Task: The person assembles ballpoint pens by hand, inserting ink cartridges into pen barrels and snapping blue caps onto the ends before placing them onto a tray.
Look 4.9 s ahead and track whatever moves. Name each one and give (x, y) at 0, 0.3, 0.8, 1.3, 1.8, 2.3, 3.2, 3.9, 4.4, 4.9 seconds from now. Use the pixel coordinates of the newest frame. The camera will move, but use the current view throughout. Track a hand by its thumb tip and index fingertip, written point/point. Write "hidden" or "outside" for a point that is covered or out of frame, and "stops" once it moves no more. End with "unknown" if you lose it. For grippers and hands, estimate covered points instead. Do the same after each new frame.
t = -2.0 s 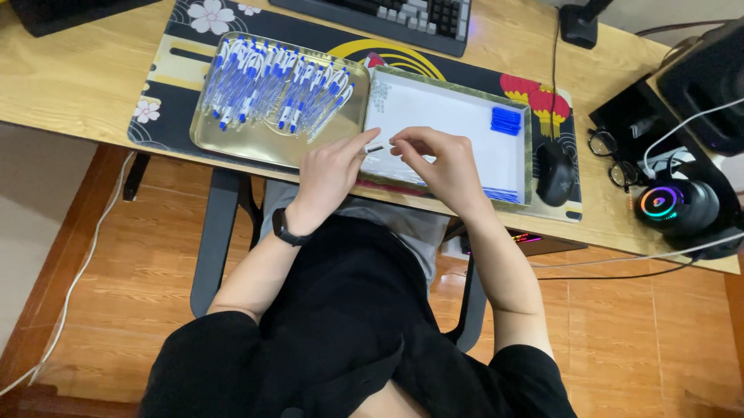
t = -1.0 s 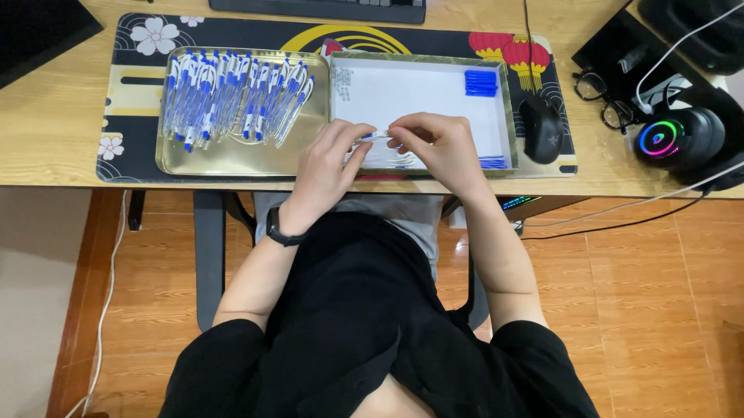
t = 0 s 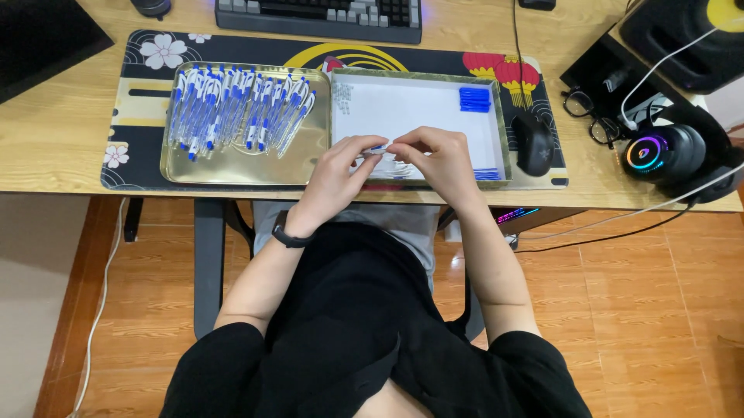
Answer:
clear pen barrel with white clip: (370, 152) (356, 147) (358, 154) (347, 161) (344, 164) (344, 165) (335, 160) (343, 129) (343, 141) (362, 149)
thin blue ink cartridge: hidden hidden hidden hidden hidden hidden hidden (464, 177) (447, 140) (399, 146)
black wired computer mouse: (532, 143) (532, 143) (527, 133) (529, 131) (522, 131) (509, 131) (522, 141) stops
left hand: (378, 157)/(389, 142) (364, 152)/(372, 135) (366, 159)/(375, 143) (353, 165)/(362, 149) (353, 166)/(363, 149) (352, 167)/(363, 149) (346, 161)/(353, 144) (356, 133)/(357, 111) (360, 137)/(373, 117) (383, 151)/(387, 144)
right hand: (392, 146)/(393, 143) (530, 100)/(518, 103) (522, 125)/(539, 116) (519, 133)/(542, 107) (515, 136)/(534, 111) (492, 123)/(490, 110) (418, 120)/(416, 113) (462, 182)/(458, 181) (450, 149)/(445, 147) (416, 145)/(407, 146)

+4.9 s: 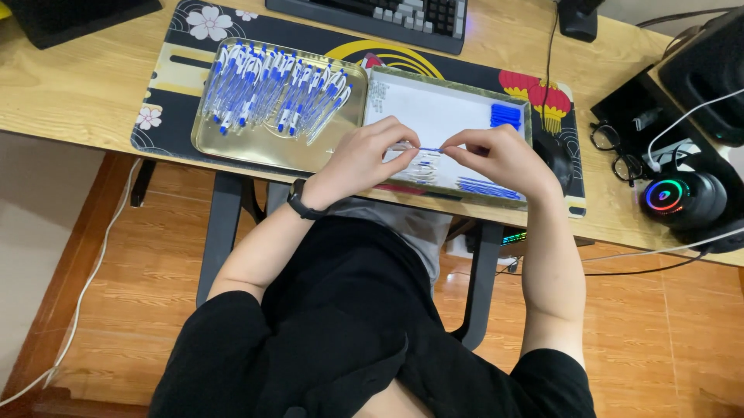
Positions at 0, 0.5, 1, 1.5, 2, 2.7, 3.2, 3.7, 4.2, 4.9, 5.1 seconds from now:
clear pen barrel with white clip: (395, 147) (401, 152) (358, 143) (354, 141) (355, 136) (354, 145) (359, 146) (366, 147) (371, 150) (396, 152) (396, 152)
blue pen cap: hidden hidden hidden hidden hidden hidden hidden hidden (490, 126) (448, 150) (440, 152)
left hand: (416, 152)/(421, 146) (418, 155)/(423, 151) (382, 140)/(392, 127) (378, 138)/(387, 120) (372, 137)/(385, 125) (371, 143)/(385, 133) (374, 145)/(388, 136) (379, 148)/(394, 137) (384, 152)/(398, 144) (417, 157)/(425, 146) (418, 158)/(424, 150)
right hand: (450, 152)/(440, 151) (436, 151)/(425, 140) (566, 126)/(567, 122) (537, 152)/(555, 138) (539, 150)/(560, 139) (537, 151)/(556, 137) (537, 153)/(555, 131) (491, 132)/(494, 125) (497, 129)/(494, 122) (430, 153)/(432, 145) (423, 156)/(428, 152)

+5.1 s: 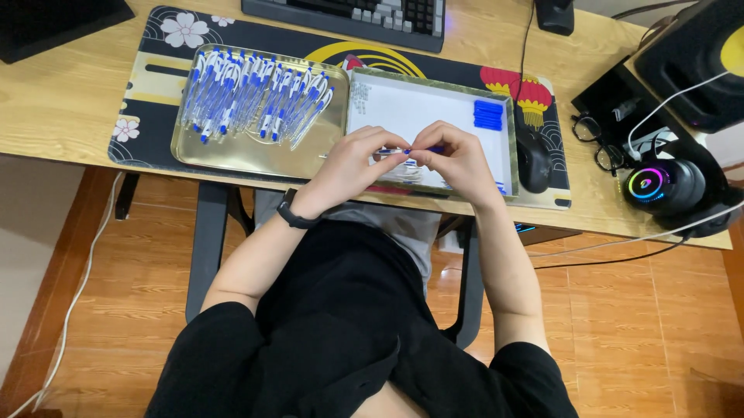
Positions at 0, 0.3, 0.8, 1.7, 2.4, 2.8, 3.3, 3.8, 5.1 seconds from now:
clear pen barrel with white clip: (382, 152) (377, 149) (371, 142) (340, 142) (377, 172) (380, 184) (381, 184) (376, 170) (354, 177)
blue pen cap: (427, 150) (424, 148) (411, 138) (378, 132) (417, 173) (423, 185) (422, 185) (404, 162) (358, 152)
left hand: (405, 156)/(410, 148) (400, 152)/(406, 144) (395, 143)/(399, 136) (365, 140)/(368, 134) (399, 172)/(403, 169) (409, 185)/(410, 182) (411, 183)/(414, 182) (398, 170)/(412, 156) (368, 154)/(369, 142)
right hand: (410, 155)/(415, 150) (408, 147)/(410, 139) (415, 142)/(413, 128) (529, 157)/(550, 135) (513, 162)/(506, 157) (434, 194)/(437, 180) (432, 188)/(429, 184) (498, 147)/(487, 148) (539, 140)/(557, 131)

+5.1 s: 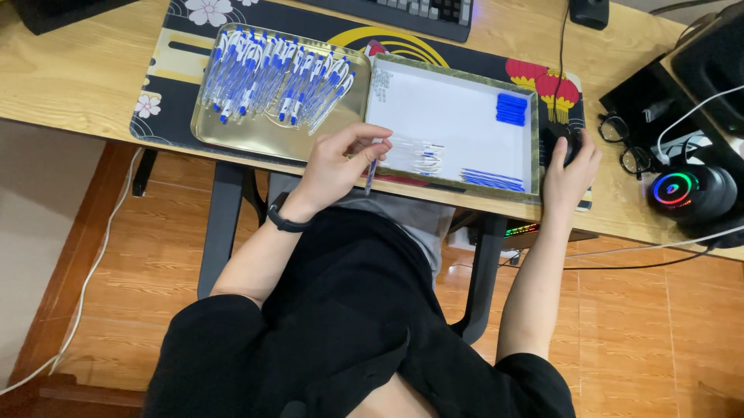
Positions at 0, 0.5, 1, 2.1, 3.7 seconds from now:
clear pen barrel with white clip: (372, 167) (342, 172) (332, 177) (275, 61) hidden
blue pen cap: (378, 142) (358, 137) (326, 139) (275, 39) hidden
left hand: (388, 144)/(390, 132) (380, 146)/(372, 109) (349, 116)/(363, 115) (287, 37)/outside outside
right hand: (563, 140)/(582, 131) (562, 141)/(582, 132) (559, 142)/(580, 132) (556, 144)/(577, 131) (647, 126)/(684, 101)

